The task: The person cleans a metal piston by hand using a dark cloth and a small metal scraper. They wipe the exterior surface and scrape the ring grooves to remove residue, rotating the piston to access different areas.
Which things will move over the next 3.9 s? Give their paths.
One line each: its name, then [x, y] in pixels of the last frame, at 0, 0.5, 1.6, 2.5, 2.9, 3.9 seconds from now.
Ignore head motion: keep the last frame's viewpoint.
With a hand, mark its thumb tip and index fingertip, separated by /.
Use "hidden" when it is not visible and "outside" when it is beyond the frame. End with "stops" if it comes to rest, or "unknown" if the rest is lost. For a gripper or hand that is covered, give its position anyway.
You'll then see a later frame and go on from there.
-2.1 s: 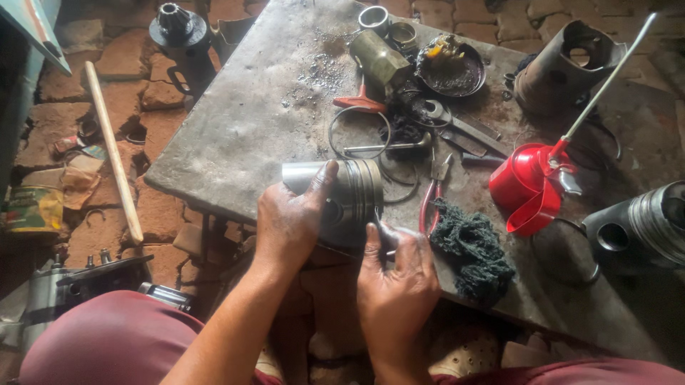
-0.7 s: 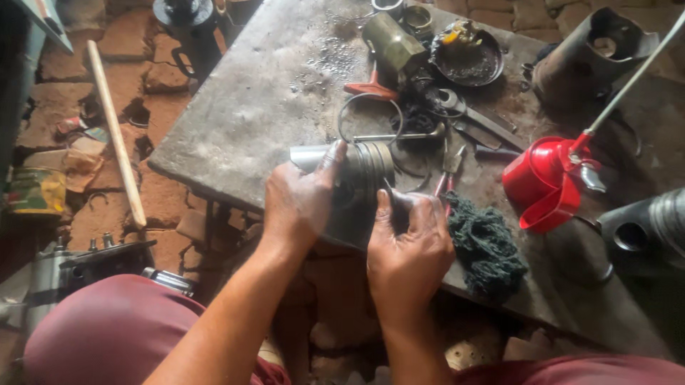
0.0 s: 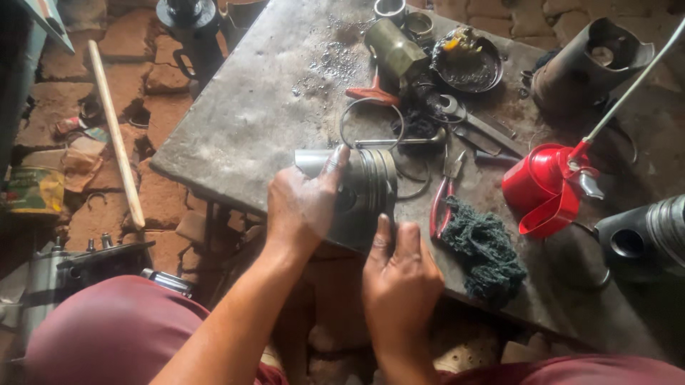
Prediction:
small dark flat scraper: [390, 212] [394, 174] hidden hidden [379, 196] [375, 154]
left hand: [342, 150]/[344, 166] [347, 151]/[344, 169] [344, 152]/[343, 163] [342, 158]/[340, 169] [344, 157]/[344, 172] [347, 168]/[343, 175]
right hand: [387, 214]/[396, 230] [385, 189]/[402, 146] [385, 176]/[385, 139] [381, 186]/[382, 156] [378, 222]/[380, 184] [388, 167]/[381, 148]

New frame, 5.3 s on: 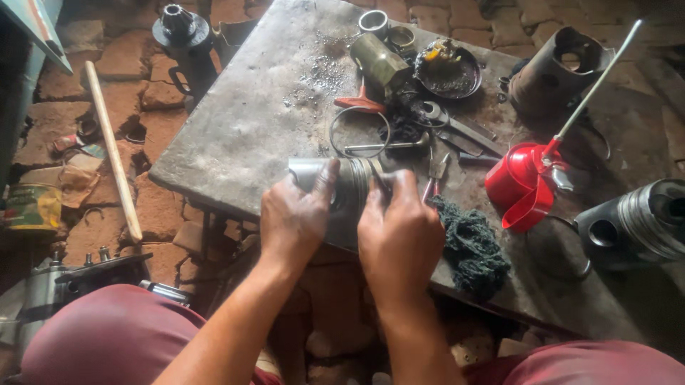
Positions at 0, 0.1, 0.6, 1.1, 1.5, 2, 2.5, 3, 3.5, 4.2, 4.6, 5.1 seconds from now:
small dark flat scraper: [381, 180] [381, 191] [375, 171] [372, 162] [371, 179] [367, 165] [376, 167] [375, 194] [371, 224] [382, 238] [378, 226] [368, 232]
left hand: [335, 163]/[324, 185] [331, 161]/[326, 181] [332, 160]/[325, 181] [329, 159]/[321, 179] [327, 161]/[324, 183] [323, 157]/[326, 176] [329, 158]/[329, 189] [323, 163]/[324, 187] [323, 163]/[327, 187] [328, 182]/[325, 192] [332, 187]/[329, 188] [327, 175]/[329, 183]
right hand: [375, 189]/[388, 187] [374, 195]/[388, 194] [372, 183]/[388, 176] [368, 171]/[388, 156] [367, 185]/[381, 182] [362, 166]/[380, 157] [369, 170]/[387, 162] [364, 195]/[383, 188] [365, 227]/[379, 232] [373, 235]/[382, 234] [374, 234]/[383, 234] [364, 232]/[376, 233]

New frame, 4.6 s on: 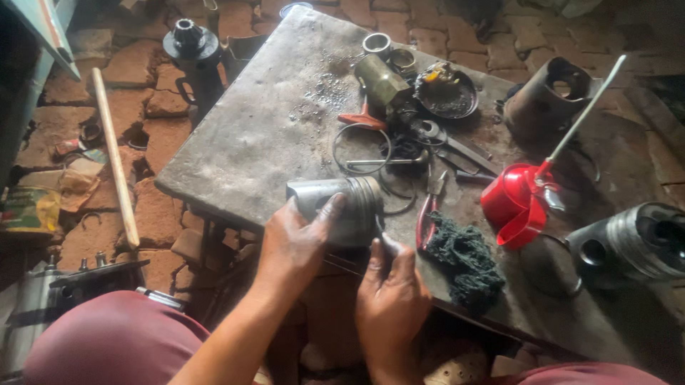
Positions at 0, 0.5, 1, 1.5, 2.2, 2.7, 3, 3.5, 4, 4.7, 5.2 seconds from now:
small dark flat scraper: [382, 237] [372, 243] [374, 228] [375, 226] [367, 166] [377, 188] [376, 228] [363, 177] [371, 181] [373, 251] [400, 254]
left hand: [339, 199]/[335, 199] [334, 186]/[335, 195] [333, 185]/[332, 188] [334, 185]/[331, 189] [335, 189]/[329, 191] [335, 187]/[328, 190] [334, 181]/[329, 195] [328, 188]/[325, 192] [331, 186]/[324, 193] stops
right hand: [378, 246]/[387, 246] [369, 243]/[380, 244] [367, 230]/[380, 229] [368, 227]/[382, 226] [367, 175]/[381, 168] [370, 190]/[381, 191] [371, 228]/[385, 227] [364, 184]/[376, 172] [371, 196]/[383, 185] [372, 251]/[381, 247] [402, 243]/[398, 243]

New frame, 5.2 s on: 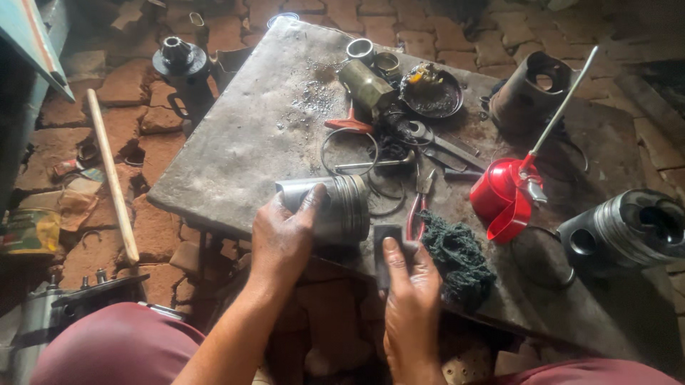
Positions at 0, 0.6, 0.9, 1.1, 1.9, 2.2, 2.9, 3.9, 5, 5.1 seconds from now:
small dark flat scraper: [386, 252] [345, 249] [418, 250] [422, 243] [367, 234] [364, 233] [367, 228] [393, 203] [365, 179] [358, 156]
right hand: [388, 241]/[385, 241] [341, 253]/[352, 252] [409, 246]/[397, 239] [436, 234]/[412, 229] [361, 238]/[373, 224] [355, 243]/[366, 224] [361, 229]/[371, 227] [387, 188]/[389, 179] [362, 186]/[380, 181] [354, 160]/[371, 146]

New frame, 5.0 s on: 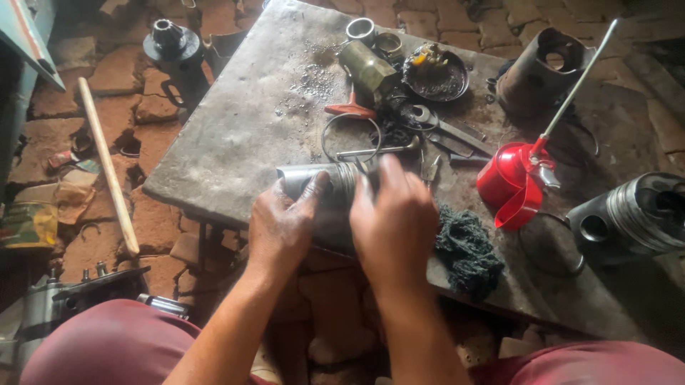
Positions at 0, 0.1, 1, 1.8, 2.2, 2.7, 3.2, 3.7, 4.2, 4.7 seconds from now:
small dark flat scraper: [365, 171] [358, 148] [368, 217] [372, 222] [367, 224] [362, 215] [352, 129] [405, 198] [398, 202] [376, 204]
right hand: [362, 179]/[380, 173] [353, 152]/[371, 137] [360, 211]/[376, 217] [363, 220]/[378, 228] [360, 224]/[373, 229] [355, 216]/[368, 221] [346, 134]/[359, 124] [420, 194]/[408, 185] [395, 203]/[392, 202] [383, 201]/[389, 187]

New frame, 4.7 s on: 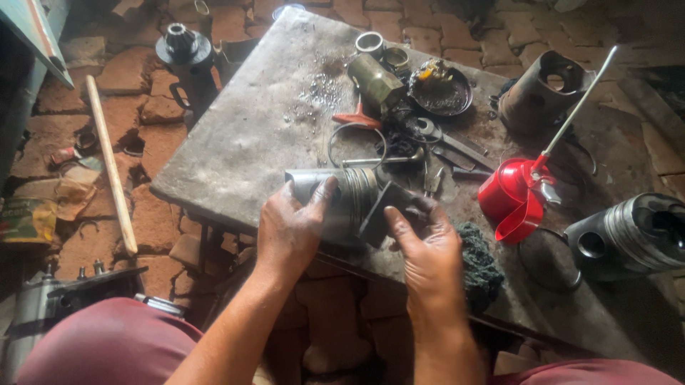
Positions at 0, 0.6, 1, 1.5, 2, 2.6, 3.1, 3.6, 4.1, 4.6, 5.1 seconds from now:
small dark flat scraper: [385, 212] [373, 211] [373, 208] [399, 216] [383, 203] [374, 204] [374, 206] [385, 209] [373, 211] [361, 210] [360, 207]
left hand: [330, 181]/[324, 186] [354, 201]/[335, 189] [351, 196]/[335, 185] [351, 196]/[332, 185] [354, 198]/[332, 187] [355, 202]/[340, 188] [358, 200]/[338, 189] [352, 193]/[328, 190] [349, 189]/[291, 145] [351, 205]/[350, 198] [350, 211]/[346, 194]
right hand: [392, 209]/[399, 195] [384, 206]/[392, 196] [357, 218]/[381, 192] [388, 208]/[402, 210] [386, 205]/[402, 201] [372, 212]/[387, 196] [367, 216]/[385, 197] [377, 212]/[388, 204] [385, 214]/[380, 204] [373, 222]/[368, 218] [374, 219]/[373, 218]

